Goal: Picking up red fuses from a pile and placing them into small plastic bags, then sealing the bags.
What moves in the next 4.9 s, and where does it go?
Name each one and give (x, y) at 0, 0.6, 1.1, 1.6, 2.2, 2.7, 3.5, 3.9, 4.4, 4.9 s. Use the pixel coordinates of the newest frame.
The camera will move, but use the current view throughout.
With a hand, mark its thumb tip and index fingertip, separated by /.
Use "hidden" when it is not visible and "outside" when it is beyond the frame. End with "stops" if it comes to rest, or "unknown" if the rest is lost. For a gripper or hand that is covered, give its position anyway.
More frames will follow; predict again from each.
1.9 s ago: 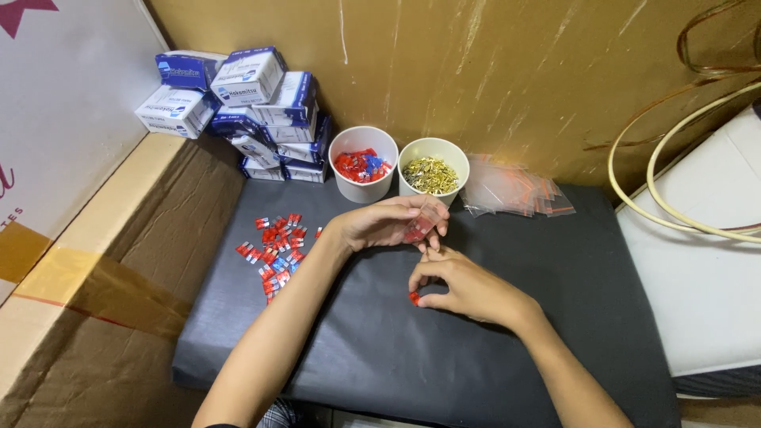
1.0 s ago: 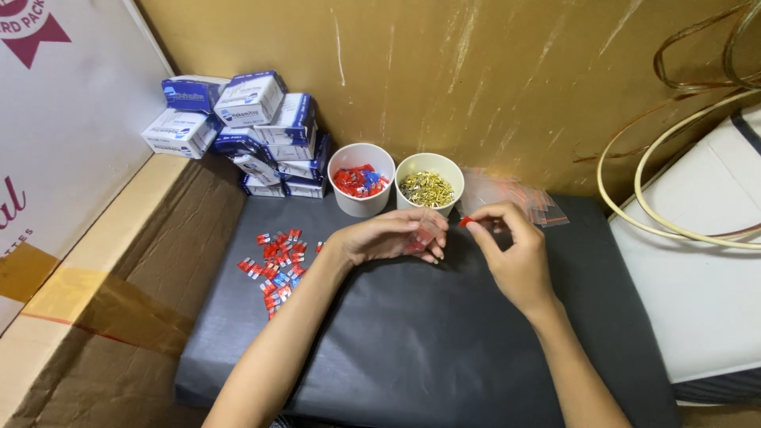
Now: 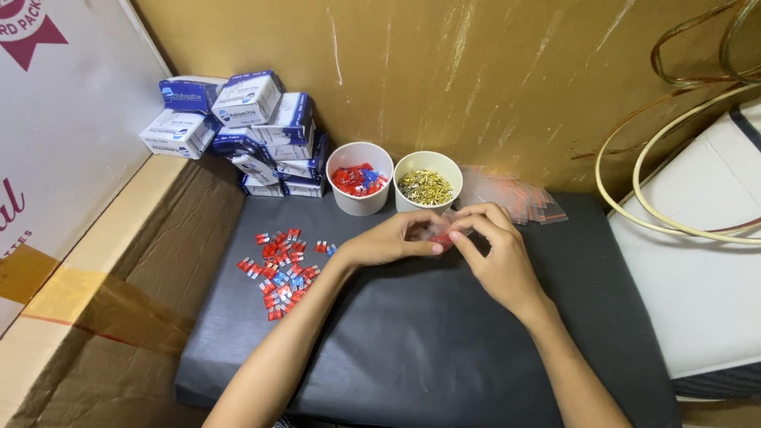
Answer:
left hand: (446, 250)/(452, 237) (440, 252)/(441, 239) (439, 240)/(446, 238) (437, 229)/(441, 224) (437, 220)/(442, 221) (439, 217)/(443, 215) (440, 223)/(440, 216) stops
right hand: (453, 233)/(452, 233) (448, 235)/(443, 232) (445, 236)/(452, 224) (449, 224)/(446, 222) (449, 221)/(449, 218) (452, 220)/(452, 219) (443, 222)/(446, 218) (445, 225)/(447, 222) (439, 226)/(443, 222) (439, 228)/(443, 223)

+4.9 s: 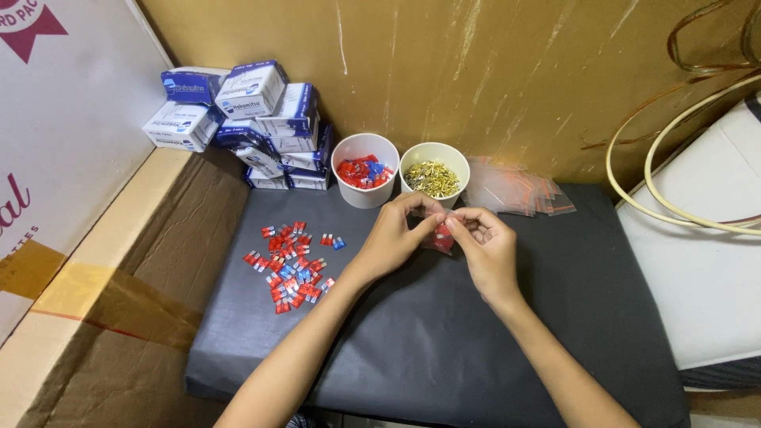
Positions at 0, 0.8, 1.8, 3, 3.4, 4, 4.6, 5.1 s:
small clear zip bag of red fuses: (440, 235) (462, 238) (582, 244) hidden (584, 242) stops
red blade fuse: (327, 239) (327, 239) (327, 239) (327, 239) (327, 239) (328, 240) (419, 251) (447, 274)
red blade fuse: hidden hidden hidden hidden (297, 227) (302, 230) (391, 242) (434, 274)
left hand: (444, 216)/(445, 214) (462, 239)/(460, 228) (543, 263)/(558, 251) (458, 258)/(454, 253) (292, 238)/(298, 217) (302, 238)/(302, 229) (388, 252)/(392, 238) (425, 276)/(437, 260)
right hand: (446, 220)/(449, 215) (462, 256)/(461, 230) (597, 235)/(604, 228) (539, 216)/(543, 208) (381, 268)/(374, 259) (332, 242)/(331, 239) (418, 245)/(419, 253) (455, 266)/(452, 264)

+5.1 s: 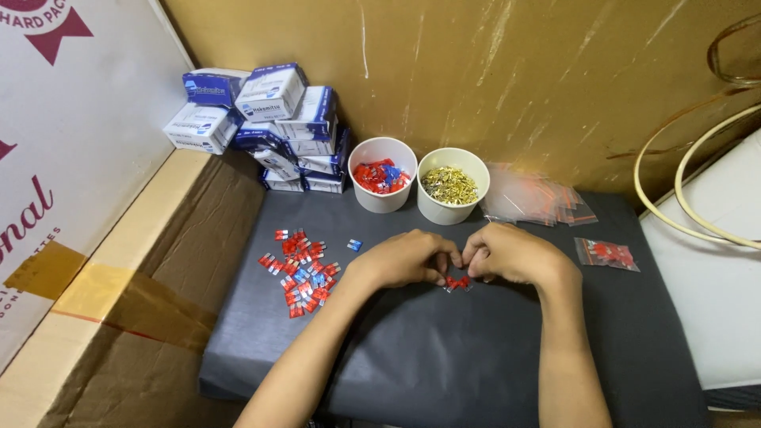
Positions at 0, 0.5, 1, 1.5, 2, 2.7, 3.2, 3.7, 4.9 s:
red blade fuse: hidden hidden hidden (325, 264) (325, 264) (363, 261) (458, 261) (462, 270) (462, 271)
red blade fuse: hidden hidden hidden hidden (324, 240) (359, 233) (440, 270) (441, 278) (441, 280)
left hand: (442, 285)/(454, 269) (435, 289)/(443, 278) (332, 227)/(331, 225) (311, 227)/(305, 212) (314, 235)/(316, 215) (356, 241)/(356, 227) (435, 281)/(440, 264) (440, 286)/(444, 269) (320, 257)/(314, 222)
right hand: (473, 275)/(469, 273) (471, 277)/(465, 281) (403, 249)/(400, 252) (330, 302)/(318, 294) (345, 275)/(338, 248) (370, 274)/(367, 263) (466, 261)/(458, 263) (471, 261)/(462, 265) (355, 257)/(338, 253)

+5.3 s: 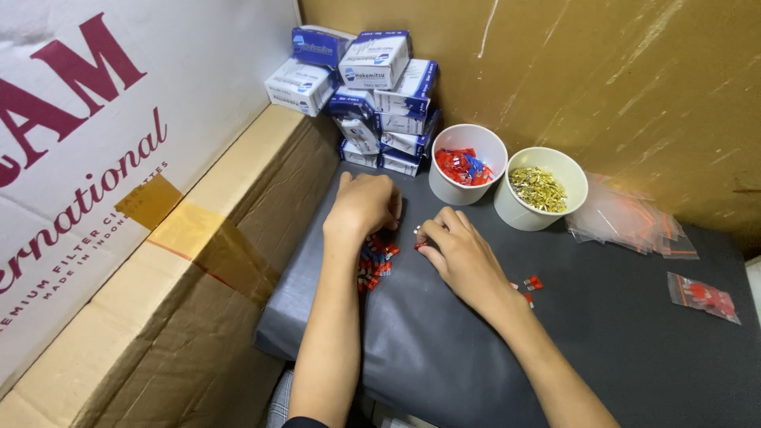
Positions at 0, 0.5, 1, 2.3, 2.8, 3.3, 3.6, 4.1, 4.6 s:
red blade fuse: (420, 244) (529, 271) (533, 274) (544, 276) (544, 276) hidden hidden hidden hidden
red blade fuse: hidden (391, 249) (391, 249) (391, 249) (401, 250) (457, 246) (518, 271) (534, 286) (529, 283)
red blade fuse: hidden hidden hidden hidden hidden (426, 233) (487, 256) (513, 278) (507, 274)
left hand: (393, 230)/(391, 222) (499, 276)/(504, 266) (502, 262)/(503, 254) (372, 211)/(374, 198) (369, 208)/(368, 201) (431, 235)/(435, 224) (488, 254)/(493, 246) (515, 276)/(522, 265) (512, 265)/(520, 252)
right hand: (423, 252)/(423, 245) (538, 274)/(533, 271) (531, 290)/(521, 275) (413, 261)/(401, 242) (401, 260)/(402, 251) (457, 254)/(455, 245) (524, 269)/(516, 268) (537, 281)/(533, 282) (540, 271)/(532, 262)

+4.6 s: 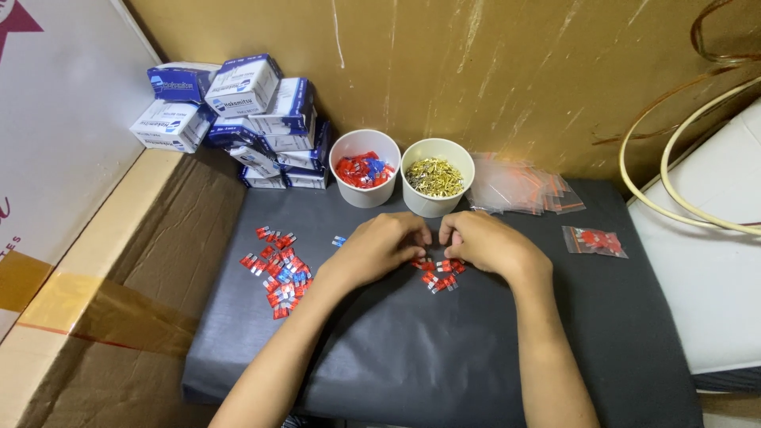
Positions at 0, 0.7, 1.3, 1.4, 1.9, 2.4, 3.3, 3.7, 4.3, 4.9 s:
red blade fuse: hidden hidden hidden hidden hidden hidden (335, 242) (393, 236) (420, 259) hidden
left hand: (420, 253)/(426, 239) (271, 256)/(276, 232) (285, 255)/(289, 243) (284, 251)/(287, 240) (286, 251)/(289, 240) (294, 249)/(296, 242) (343, 227)/(338, 244) (393, 240)/(391, 243) (426, 239)/(419, 239) (494, 203)/(501, 203)
right hand: (451, 252)/(444, 245) (340, 264)/(339, 232) (317, 291)/(311, 287) (316, 288)/(301, 274) (304, 300)/(298, 281) (306, 295)/(290, 290) (344, 249)/(348, 241) (403, 259)/(407, 245) (442, 238)/(447, 243) (532, 189)/(529, 201)

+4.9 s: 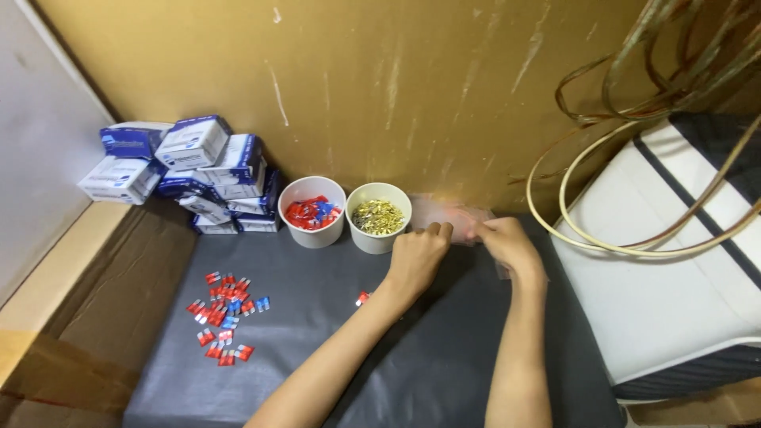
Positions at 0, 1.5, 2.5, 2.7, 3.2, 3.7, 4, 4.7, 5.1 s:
empty clear zip bag: hidden (398, 259) (404, 265) (400, 264) (403, 266) (402, 276) (400, 278) stops
left hand: (436, 238)/(441, 238) (413, 281)/(394, 246) (408, 285)/(405, 246) (406, 284)/(403, 245) (410, 288)/(405, 248) (410, 278)/(397, 286) (412, 274)/(403, 289) (404, 257)/(400, 277) (400, 263)/(395, 278)
right hand: (469, 225)/(469, 235) (403, 266)/(410, 270) (405, 267)/(419, 276) (410, 262)/(411, 278) (407, 268)/(413, 275) (404, 277)/(417, 278) (403, 283)/(413, 282) (397, 272)/(402, 268) (393, 280)/(400, 274)

